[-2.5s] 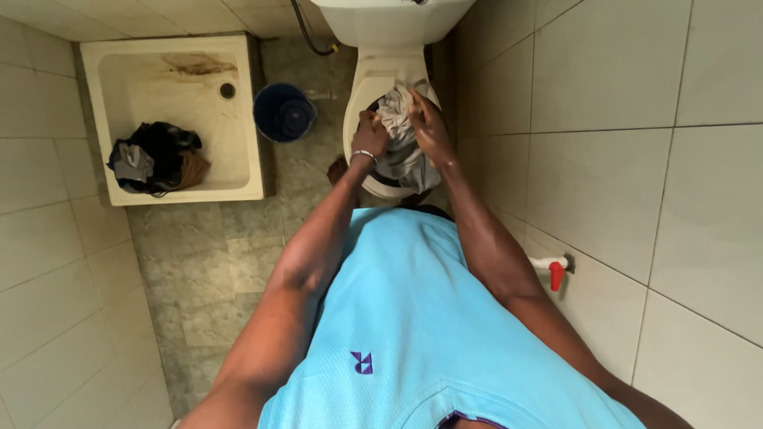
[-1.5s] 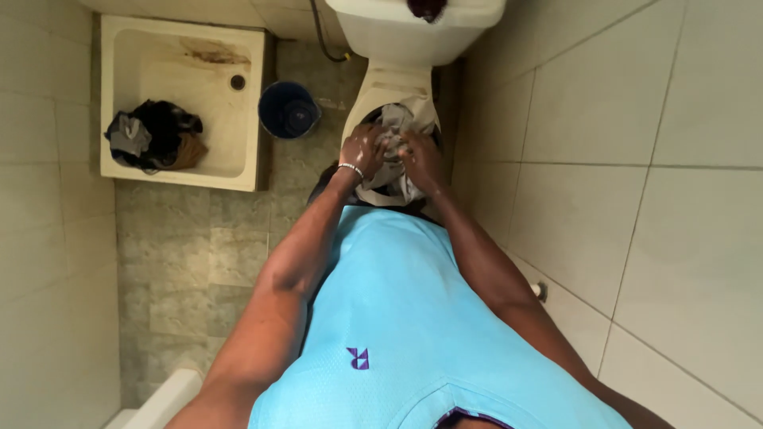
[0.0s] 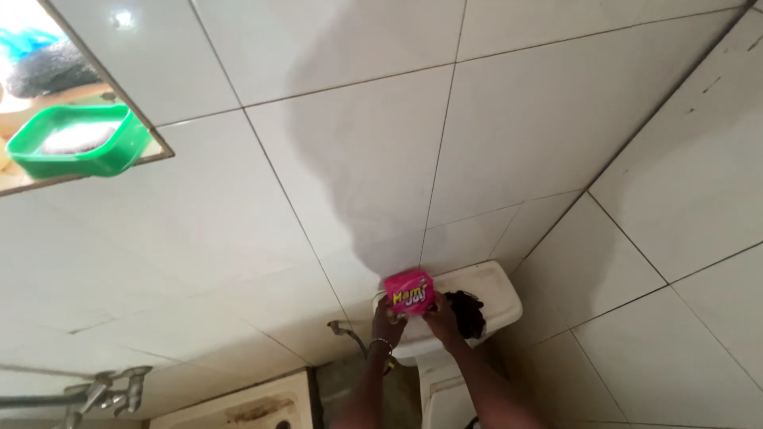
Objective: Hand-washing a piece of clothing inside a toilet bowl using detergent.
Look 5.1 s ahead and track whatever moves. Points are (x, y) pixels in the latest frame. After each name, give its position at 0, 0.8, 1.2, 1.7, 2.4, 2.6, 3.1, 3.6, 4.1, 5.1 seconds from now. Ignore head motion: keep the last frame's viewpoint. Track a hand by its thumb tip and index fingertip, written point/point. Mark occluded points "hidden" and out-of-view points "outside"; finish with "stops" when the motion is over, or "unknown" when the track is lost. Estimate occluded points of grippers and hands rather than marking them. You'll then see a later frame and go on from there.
pink detergent packet: (409, 292) (455, 338) (473, 360) (511, 342) (524, 362) (522, 370) (527, 376) (556, 381) (515, 377) (530, 363)
left hand: (406, 315)/(388, 294) (463, 359)/(459, 350) (497, 385)/(487, 382) (451, 375)/(445, 373) (449, 382)/(441, 380) (450, 383)/(441, 380) (442, 375)/(435, 372) (441, 375)/(435, 373) (435, 372)/(430, 370) (433, 376)/(428, 373)
right hand: (422, 313)/(427, 290) (464, 351)/(464, 329) (479, 393)/(489, 360) (512, 369)/(508, 361) (528, 384)/(537, 380) (531, 388)/(542, 376) (536, 393)/(547, 377) (562, 398)/(575, 385) (527, 399)/(542, 378) (541, 374)/(552, 357)

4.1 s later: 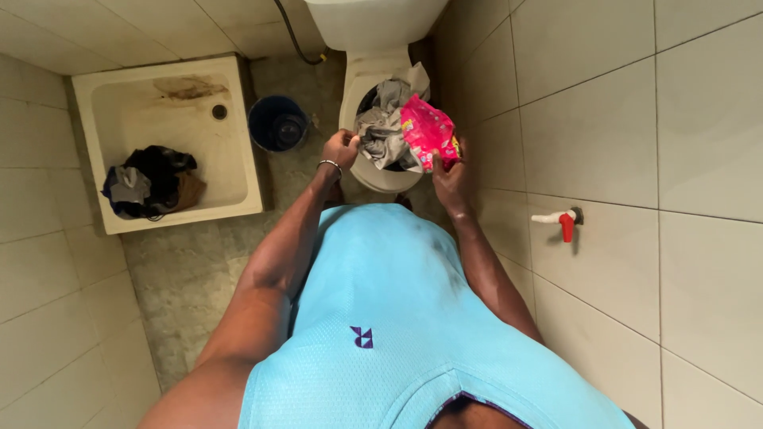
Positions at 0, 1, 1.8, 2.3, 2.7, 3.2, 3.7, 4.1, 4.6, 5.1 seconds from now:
pink detergent packet: (429, 132) (441, 103) (467, 119) (429, 121) (447, 95) (460, 127) (439, 102) (468, 114) (471, 116) (419, 108)
left hand: (360, 137)/(356, 137) (358, 144)/(357, 143) (356, 140)/(354, 143) (360, 136)/(360, 137) (355, 140)/(354, 143) (352, 139)/(351, 141) (360, 136)/(360, 138) (353, 137)/(352, 138) (364, 128)/(361, 126) (407, 153)/(403, 126)
right hand: (434, 153)/(457, 139) (451, 117)/(466, 96) (472, 136)/(488, 120) (440, 136)/(455, 119) (452, 113)/(468, 99) (466, 139)/(482, 126) (442, 121)/(457, 110) (474, 130)/(489, 117) (471, 137)/(471, 127) (425, 130)/(414, 123)

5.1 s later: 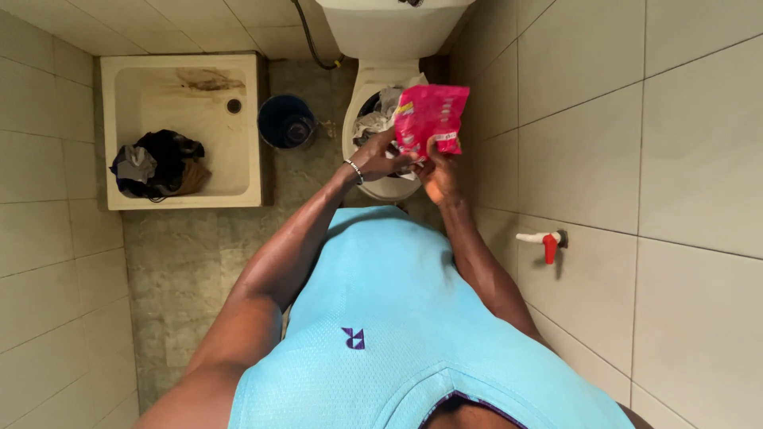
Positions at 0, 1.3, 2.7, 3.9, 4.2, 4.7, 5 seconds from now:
light grey garment: (381, 116) (381, 116) (366, 53) (387, 93) (382, 105) stops
pink detergent packet: (430, 119) (360, 63) hidden hidden hidden hidden hidden
left hand: (414, 162)/(413, 135) (344, 75)/(347, 66) (354, 68)/(346, 57) (379, 127)/(376, 118) (377, 131)/(376, 128) (382, 111)/(370, 98) (381, 120)/(371, 120)
right hand: (435, 142)/(425, 133) (383, 66)/(385, 63) (396, 73)/(401, 63) (384, 111)/(386, 96) (389, 107)/(378, 88) (396, 124)/(390, 108) (387, 128)/(391, 104)

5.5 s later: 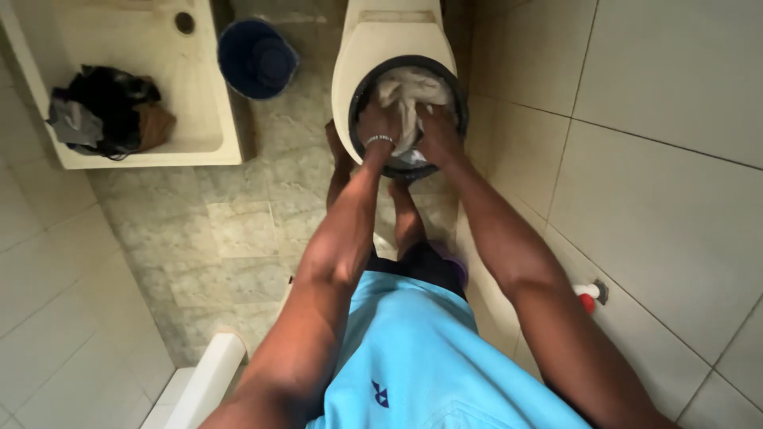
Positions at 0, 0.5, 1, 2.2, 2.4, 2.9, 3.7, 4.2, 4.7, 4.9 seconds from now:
light grey garment: (409, 107) (399, 117) (407, 107) (423, 104) (421, 123) (427, 142) (412, 121) (404, 112) (410, 104) (415, 110)
left hand: (393, 109)/(381, 102) (367, 103)/(368, 107) (426, 132)/(419, 125) (412, 88)/(407, 89) (403, 67)/(398, 58) (409, 71)/(407, 72) (416, 107)/(418, 115) (386, 83)/(375, 77) (397, 78)/(389, 69) (376, 64)/(368, 47)
right hand: (417, 134)/(413, 98) (421, 153)/(421, 135) (422, 98)/(412, 103) (415, 91)/(419, 78) (400, 126)/(411, 109) (411, 57)/(412, 64) (430, 86)/(417, 80) (387, 156)/(395, 119) (404, 78)/(407, 52) (379, 117)/(389, 100)

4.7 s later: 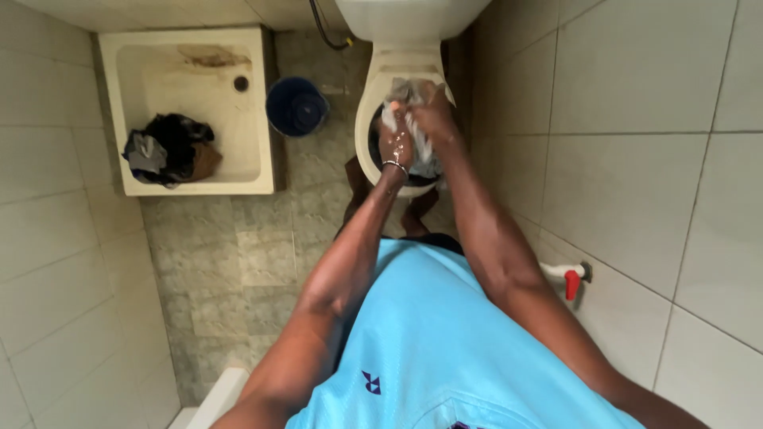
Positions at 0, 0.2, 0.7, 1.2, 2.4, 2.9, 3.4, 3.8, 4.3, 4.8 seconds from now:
light grey garment: (411, 125) (414, 128) (414, 129) (417, 136) (421, 157) (426, 150) (419, 147) (426, 148) (412, 145) (418, 150)
left hand: (401, 107)/(396, 104) (386, 99)/(381, 90) (412, 123)/(408, 112) (414, 97)/(405, 89) (414, 90)/(420, 100) (389, 95)/(394, 104) (413, 118)/(415, 129) (391, 109)/(386, 119) (425, 134)/(423, 120) (397, 87)/(400, 86)
right hand: (406, 99)/(409, 83) (386, 119)/(394, 107) (411, 108)/(412, 92) (397, 122)/(396, 112) (421, 96)/(419, 94) (390, 116)/(397, 110) (426, 116)/(419, 116) (383, 115)/(397, 118) (415, 108)/(404, 107) (394, 119)/(405, 125)

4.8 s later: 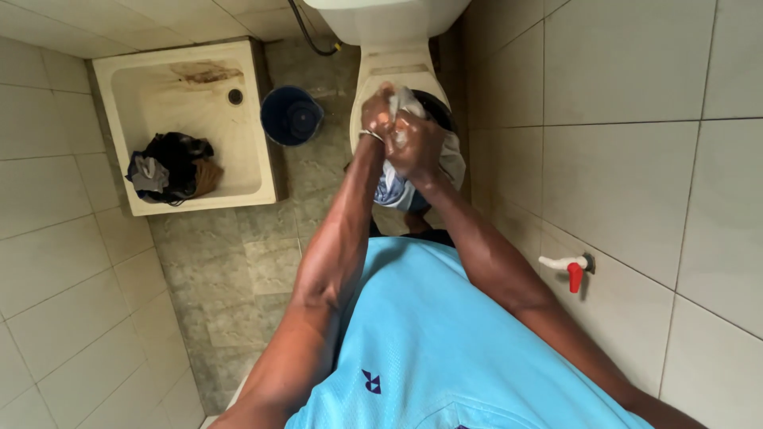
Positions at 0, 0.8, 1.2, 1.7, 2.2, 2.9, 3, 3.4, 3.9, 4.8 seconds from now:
light grey garment: (412, 149) (414, 135) (401, 137) (412, 128) (406, 128) (405, 126) (397, 124) (414, 138) (413, 129) (411, 132)
left hand: (388, 88)/(391, 87) (405, 109)/(396, 102) (411, 115)/(406, 112) (398, 101)/(398, 121) (402, 101)/(395, 103) (412, 109)/(412, 117) (389, 98)/(380, 97) (365, 87)/(380, 101) (390, 84)/(389, 80) (391, 104)/(383, 110)
right hand: (384, 120)/(396, 125) (382, 128)/(397, 123) (399, 90)/(398, 93) (384, 134)/(390, 136) (413, 106)/(415, 96) (407, 92)/(407, 79) (391, 93)/(397, 77) (380, 99)/(388, 101) (387, 67)/(392, 59) (399, 96)/(403, 85)

